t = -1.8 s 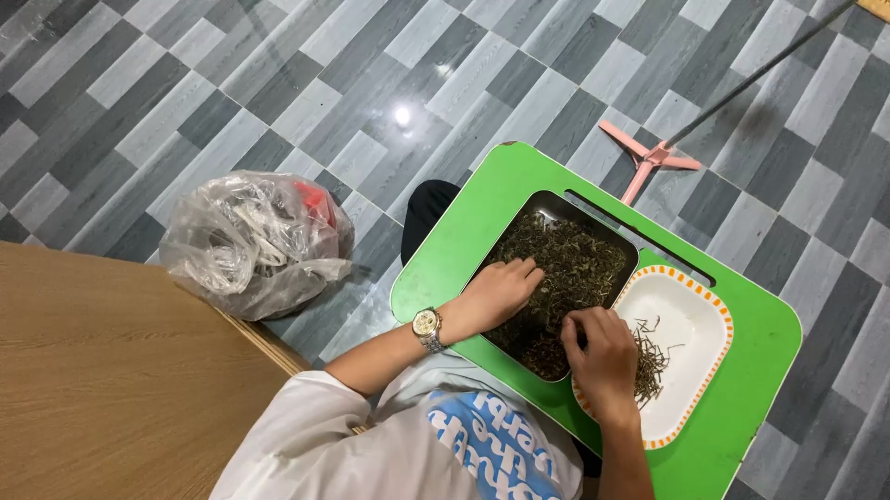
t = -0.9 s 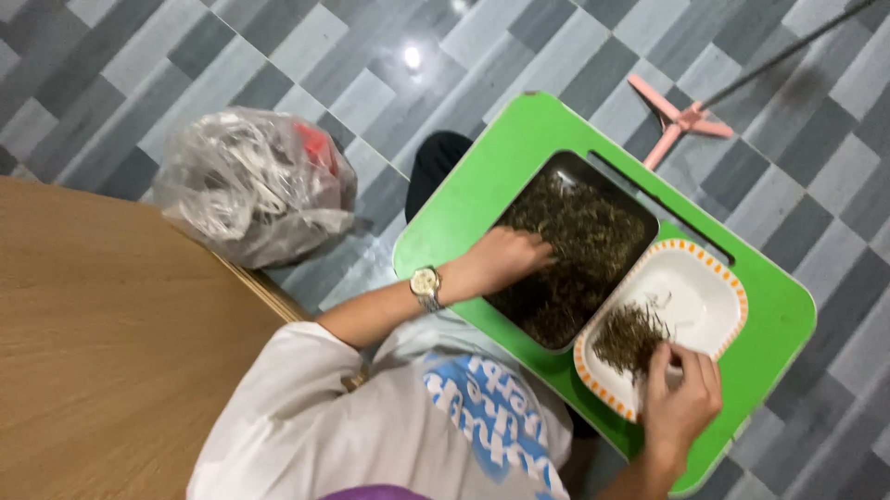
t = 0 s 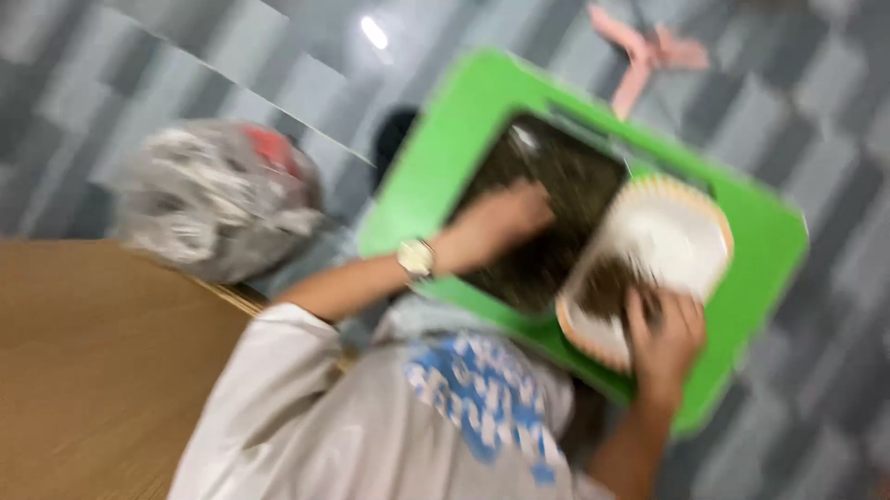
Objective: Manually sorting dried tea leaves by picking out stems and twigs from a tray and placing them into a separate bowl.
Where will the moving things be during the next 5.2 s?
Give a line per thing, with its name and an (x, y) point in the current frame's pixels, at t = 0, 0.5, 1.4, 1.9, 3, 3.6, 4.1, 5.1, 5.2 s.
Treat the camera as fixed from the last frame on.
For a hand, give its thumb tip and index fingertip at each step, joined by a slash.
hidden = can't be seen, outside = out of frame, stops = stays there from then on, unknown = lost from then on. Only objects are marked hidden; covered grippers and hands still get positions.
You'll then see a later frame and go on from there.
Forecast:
left hand: (529, 229)/(546, 217) (547, 176)/(525, 169) (535, 190)/(523, 188) (520, 247)/(522, 248) (512, 184)/(518, 173) (505, 251)/(497, 254) (508, 251)/(497, 254) (519, 239)/(510, 226) (520, 243)/(513, 226)
right hand: (633, 290)/(646, 293) (634, 281)/(635, 285) (611, 269)/(622, 270) (532, 253)/(533, 249) (617, 281)/(622, 272) (514, 254)/(518, 243) (515, 253)/(519, 241) (613, 293)/(628, 305) (617, 292)/(628, 304)

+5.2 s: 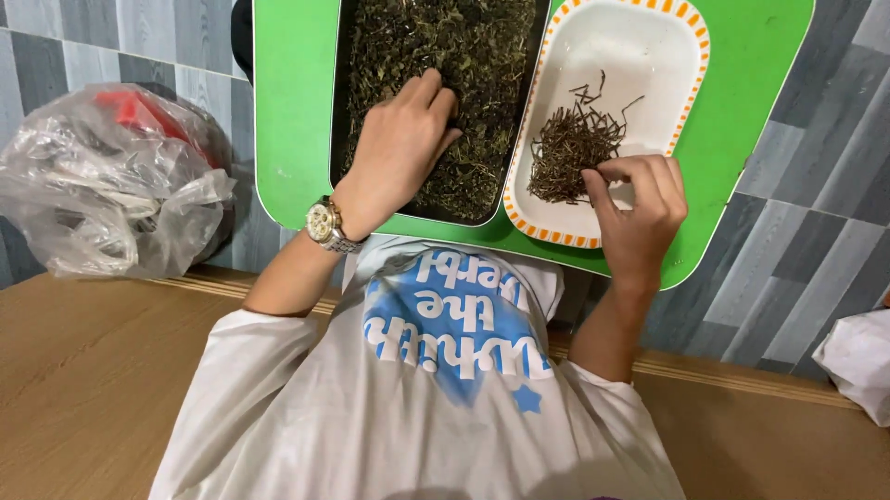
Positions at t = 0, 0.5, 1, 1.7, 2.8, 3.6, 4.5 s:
left hand: (458, 133)/(441, 116) (451, 116)/(452, 107) (435, 136)/(443, 134) (442, 150)/(440, 138) (425, 144)/(404, 140) (417, 127)/(404, 125) (422, 75)/(431, 74)
right hand: (586, 161)/(602, 171) (570, 162)/(582, 161) (463, 281)/(488, 183) (445, 151)/(448, 142) (453, 152)/(470, 144) (549, 140)/(569, 128) (516, 143)/(534, 135)

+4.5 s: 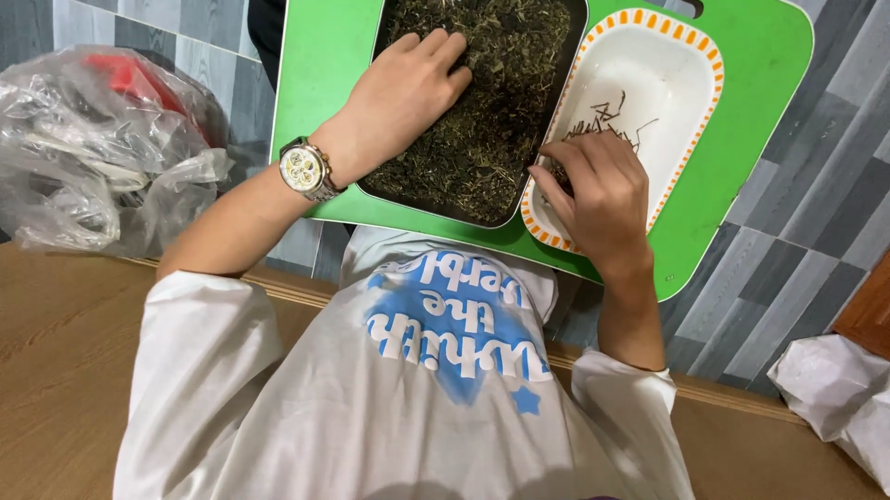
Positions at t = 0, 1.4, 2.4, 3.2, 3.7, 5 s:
left hand: (439, 83)/(448, 83) (398, 76)/(382, 82) (398, 106)/(400, 112) (408, 113)/(412, 116) (440, 96)/(437, 81) (483, 162)/(471, 167)
right hand: (529, 160)/(548, 154) (458, 89)/(453, 97) (446, 137)/(452, 122) (471, 144)/(474, 139) (468, 164)/(477, 148) (487, 155)/(484, 155)

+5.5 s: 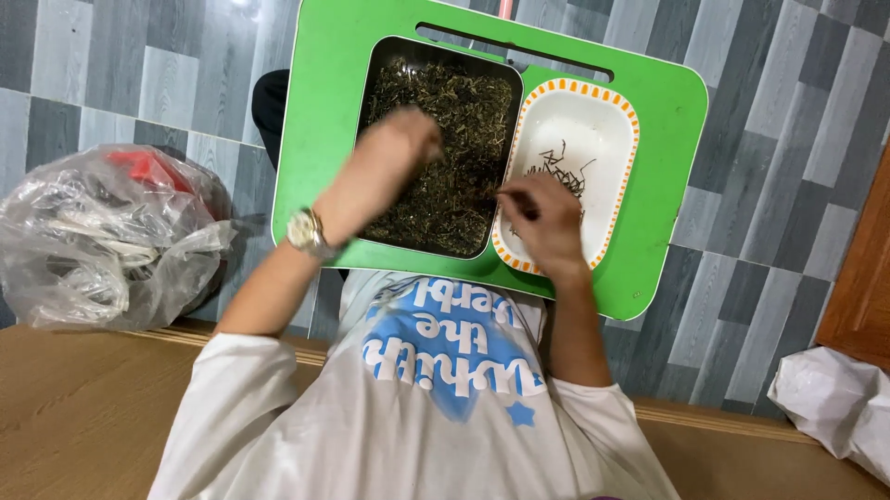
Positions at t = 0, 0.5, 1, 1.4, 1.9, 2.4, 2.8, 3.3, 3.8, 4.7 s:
left hand: (436, 155)/(435, 142) (404, 86)/(410, 84) (434, 195)/(434, 196) (457, 212)/(455, 203) (407, 220)/(406, 169) (437, 136)/(434, 119) (412, 169)/(465, 139) (432, 132)/(466, 85) (423, 175)/(439, 164) (437, 154)/(460, 146)
right hand: (502, 195)/(503, 189) (549, 199)/(550, 189) (466, 194)/(468, 195) (481, 203)/(482, 207) (547, 207)/(559, 184) (542, 198)/(545, 186) (536, 195)/(538, 184) (538, 194)/(540, 183) (533, 194)/(537, 196) (550, 196)/(547, 185)

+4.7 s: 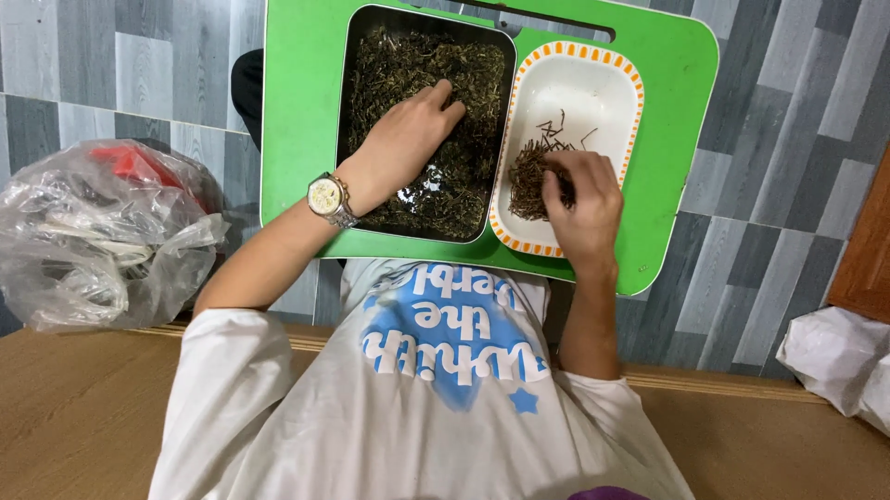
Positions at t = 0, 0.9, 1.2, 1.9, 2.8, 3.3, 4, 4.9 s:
left hand: (430, 130)/(454, 120) (435, 143)/(451, 130) (422, 192)/(424, 194) (416, 159)/(420, 143) (425, 175)/(416, 164) (423, 179)/(406, 182) stops
right hand: (552, 169)/(549, 157) (504, 165)/(506, 154) (432, 181)/(434, 173) (567, 175)/(574, 162) (454, 146)/(457, 145) (424, 93)/(433, 81) (424, 82)/(434, 82) (450, 102)/(447, 114)

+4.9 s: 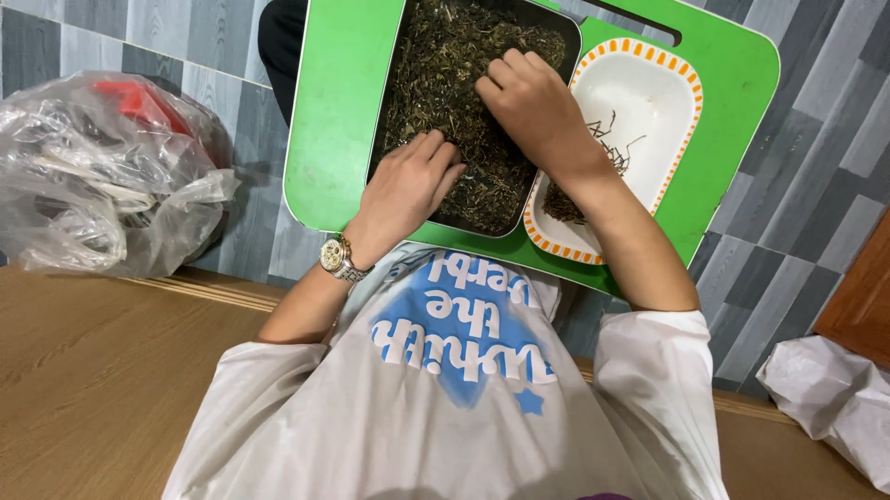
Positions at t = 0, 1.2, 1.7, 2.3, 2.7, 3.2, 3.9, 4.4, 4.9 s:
thin brown tea stem: hidden hidden hidden hidden hidden hidden (562, 188) (519, 186) (588, 172)
left hand: (464, 166)/(447, 167) (415, 123)/(445, 108) (449, 110)/(438, 116) (446, 117)/(458, 110) (452, 125)/(453, 113) (507, 165)/(510, 161) (568, 208)/(550, 203) (527, 202)/(509, 199) (487, 154)/(468, 152)
right hand: (501, 85)/(496, 98) (512, 122)/(515, 123) (505, 127)/(511, 126) (507, 132)/(515, 126) (506, 131)/(514, 122) (551, 155)/(548, 150) (563, 195)/(563, 197) (522, 192)/(519, 187) (588, 175)/(590, 179)

